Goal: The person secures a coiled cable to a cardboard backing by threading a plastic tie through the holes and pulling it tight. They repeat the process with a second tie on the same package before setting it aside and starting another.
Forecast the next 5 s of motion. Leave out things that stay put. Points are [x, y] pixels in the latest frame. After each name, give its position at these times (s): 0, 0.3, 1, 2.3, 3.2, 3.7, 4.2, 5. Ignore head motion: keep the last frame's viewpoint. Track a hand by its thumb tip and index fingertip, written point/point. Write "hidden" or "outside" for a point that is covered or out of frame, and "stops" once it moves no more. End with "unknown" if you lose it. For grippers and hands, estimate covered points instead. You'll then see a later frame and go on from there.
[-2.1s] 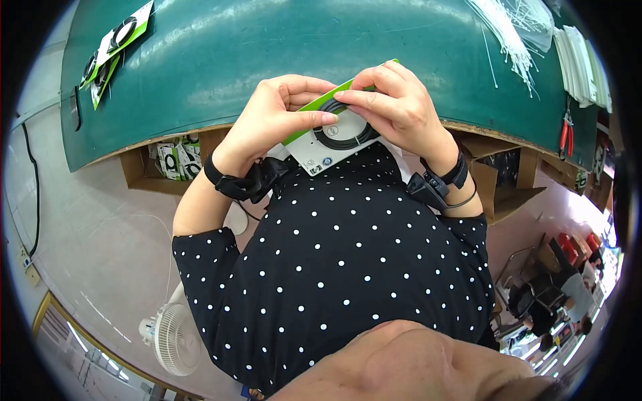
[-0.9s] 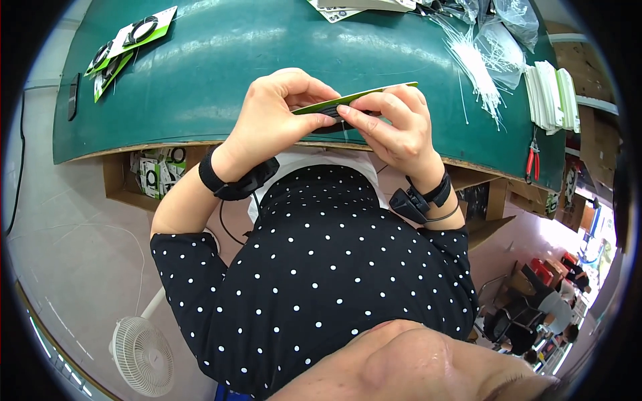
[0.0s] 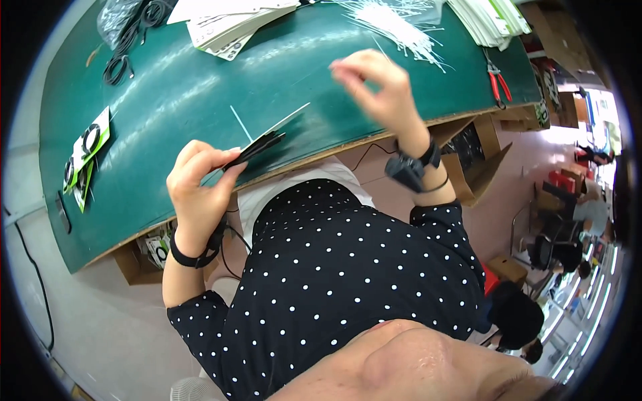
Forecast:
green and white card with coiled black cable: [257, 146] [266, 145] [250, 139] [257, 151] [269, 157] [273, 161] [276, 165] [277, 164]
white zip tie: hidden hidden [291, 64] [250, 132] [255, 137] [257, 145] [259, 151] [264, 175]
left hand: [237, 165]/[233, 156] [244, 159]/[232, 146] [230, 146]/[226, 132] [241, 157]/[239, 146] [246, 168]/[245, 159] [249, 174]/[249, 166] [251, 178]/[250, 172] [251, 179]/[252, 173]
right hand: [340, 78]/[337, 65] [399, 59]/[403, 58] [295, 65]/[295, 60] [266, 118]/[260, 116] [260, 120]/[258, 121] [264, 125]/[257, 127] [267, 130]/[259, 132] [269, 157]/[266, 152]

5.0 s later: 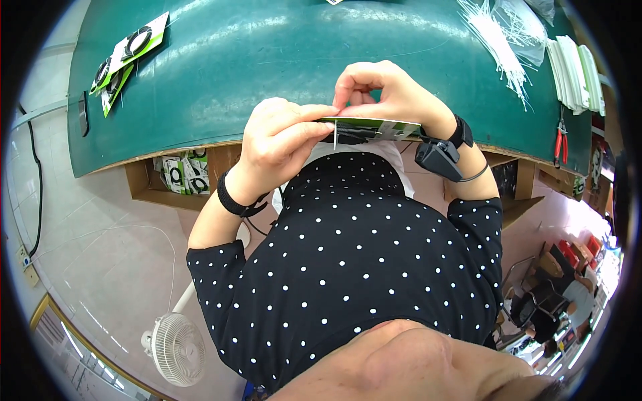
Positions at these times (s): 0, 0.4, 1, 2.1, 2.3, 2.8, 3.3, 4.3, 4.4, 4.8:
green and white card with coiled black cable: [355, 129] [356, 128] [341, 115] [348, 126] [348, 126] [348, 118] [341, 125] stops
white zip tie: [335, 134] [342, 131] [338, 140] [352, 172] [351, 178] [349, 149] [349, 106] [353, 89] stops
left hand: [320, 133]/[327, 128] [320, 137]/[329, 133] [318, 149]/[328, 140] [327, 158]/[343, 152] [327, 155]/[341, 149] [319, 136]/[328, 124] [333, 114]/[330, 94] [336, 107]/[333, 88] stops
right hand: [348, 118]/[346, 112] [384, 88]/[374, 83] [345, 152]/[342, 157] [355, 182]/[355, 182] [356, 193]/[357, 192] [367, 168]/[363, 162] [365, 122]/[360, 119] [364, 107]/[360, 98] [363, 107]/[361, 97] [357, 102]/[356, 95]

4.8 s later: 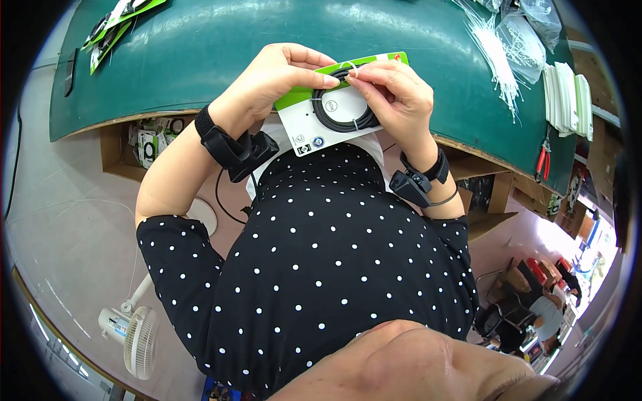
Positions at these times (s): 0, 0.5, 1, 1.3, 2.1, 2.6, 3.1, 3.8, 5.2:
green and white card with coiled black cable: [339, 105] [339, 105] [341, 106] [347, 101] [376, 126] [384, 113] [383, 106] [340, 29] [341, 38]
white zip tie: [352, 66] [348, 69] [348, 75] [346, 78] [362, 143] [368, 75] [371, 62] [309, 20] [315, 43]
left hand: [334, 83]/[335, 69] [333, 84]/[335, 69] [337, 86]/[337, 71] [337, 88]/[335, 67] [341, 135]/[358, 132] [339, 119]/[360, 114] [338, 111]/[359, 104] [311, 33]/[307, 20] [332, 47]/[335, 36]
right hand: [356, 81]/[357, 73] [353, 86]/[354, 76] [354, 93]/[355, 84] [394, 78]/[394, 69] [368, 124]/[364, 122] [373, 83]/[368, 85] [372, 80]/[369, 79] [403, 20]/[408, 9] [359, 55]/[361, 48]

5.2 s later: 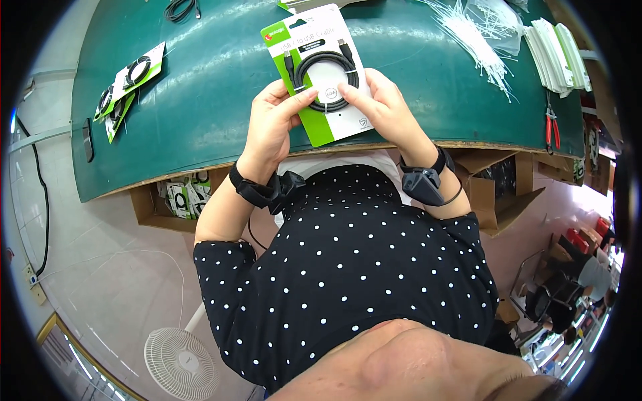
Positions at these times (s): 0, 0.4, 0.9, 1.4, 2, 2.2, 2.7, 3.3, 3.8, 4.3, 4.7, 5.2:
green and white card with coiled black cable: [321, 77] [313, 73] [314, 77] [316, 76] [314, 83] [318, 82] [311, 81] [305, 67] [304, 76] [244, 108] [240, 118] [244, 116]
white zip tie: [300, 88] [291, 91] [287, 91] [288, 91] [285, 99] [291, 98] [284, 94] [282, 82] [284, 95] [271, 60] [264, 76] [271, 77]
white zip tie: hidden hidden hidden [452, 49] [436, 47] [433, 63] [382, 63] [377, 111] [360, 86] [328, 126] [332, 135] [335, 138]
left hand: [314, 90]/[315, 78] [314, 104]/[316, 93] [310, 103]/[311, 90] [312, 105]/[313, 92] [310, 114]/[311, 99] [311, 111]/[316, 96] [298, 102]/[316, 89] [297, 89]/[313, 75] [306, 110]/[313, 83] [259, 86]/[276, 105] [267, 89]/[277, 113] [269, 87]/[281, 111]
right hand: [341, 89]/[344, 80] [335, 90]/[340, 77] [462, 44]/[461, 44] [456, 34]/[454, 33] [443, 40]/[437, 40] [435, 58]/[429, 55] [387, 84]/[385, 74] [370, 98]/[365, 92] [370, 89]/[367, 85] [348, 131]/[349, 127] [351, 139]/[355, 137] [354, 144]/[357, 139]

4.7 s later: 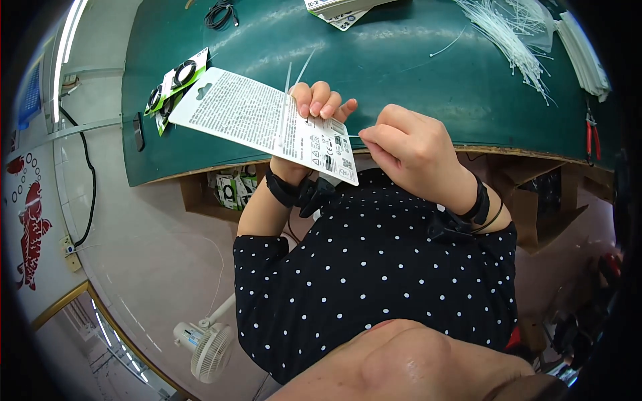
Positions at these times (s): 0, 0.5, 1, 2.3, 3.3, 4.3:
green and white card with coiled black cable: [267, 120] [270, 119] [273, 113] [347, 70] [341, 79] [327, 56]
white zip tie: [287, 82] [292, 83] [296, 78] [320, 80] [314, 88] [315, 88]
white zip tie: [354, 136] [357, 139] [355, 140] [386, 141] [384, 153] [345, 90]
left hand: [289, 94]/[301, 116] [291, 92]/[304, 114] [306, 87]/[310, 107] [339, 92]/[348, 80] [331, 101]/[341, 83] [337, 100]/[328, 81]
right hand: [373, 140]/[375, 138] [377, 145]/[378, 140] [373, 147]/[375, 144] [381, 121]/[379, 110] [375, 130]/[371, 109] [368, 79]/[366, 72]

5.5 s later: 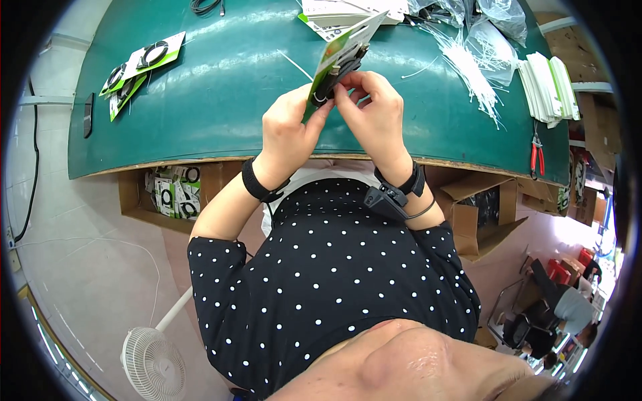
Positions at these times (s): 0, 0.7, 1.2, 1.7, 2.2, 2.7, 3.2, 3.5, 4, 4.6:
green and white card with coiled black cable: [339, 60] [360, 65] [361, 66] [332, 60] [342, 65] [325, 65] [366, 99] [370, 155] stops
white zip tie: [297, 66] [299, 68] [296, 70] [288, 60] [297, 67] [306, 83] [292, 60] [329, 128] [324, 136] [316, 126]
white zip tie: [334, 92] hidden hidden [334, 85] [337, 90] [340, 96] [385, 142] hidden hidden hidden
left hand: [328, 105]/[322, 85] [323, 106]/[325, 86] [325, 106]/[326, 88] [326, 104]/[319, 86] [328, 101]/[327, 85] [324, 99]/[319, 83] [319, 105]/[318, 90] [329, 129]/[336, 119] [331, 137]/[335, 124] [331, 136]/[332, 123]
right hand: [341, 88]/[344, 82] [340, 86]/[340, 82] [340, 89]/[342, 86] [336, 88]/[339, 82] [335, 85]/[338, 82] [350, 91]/[355, 88] [383, 128]/[380, 125] [377, 146]/[365, 130] [364, 160]/[359, 139] [382, 162]/[369, 135]

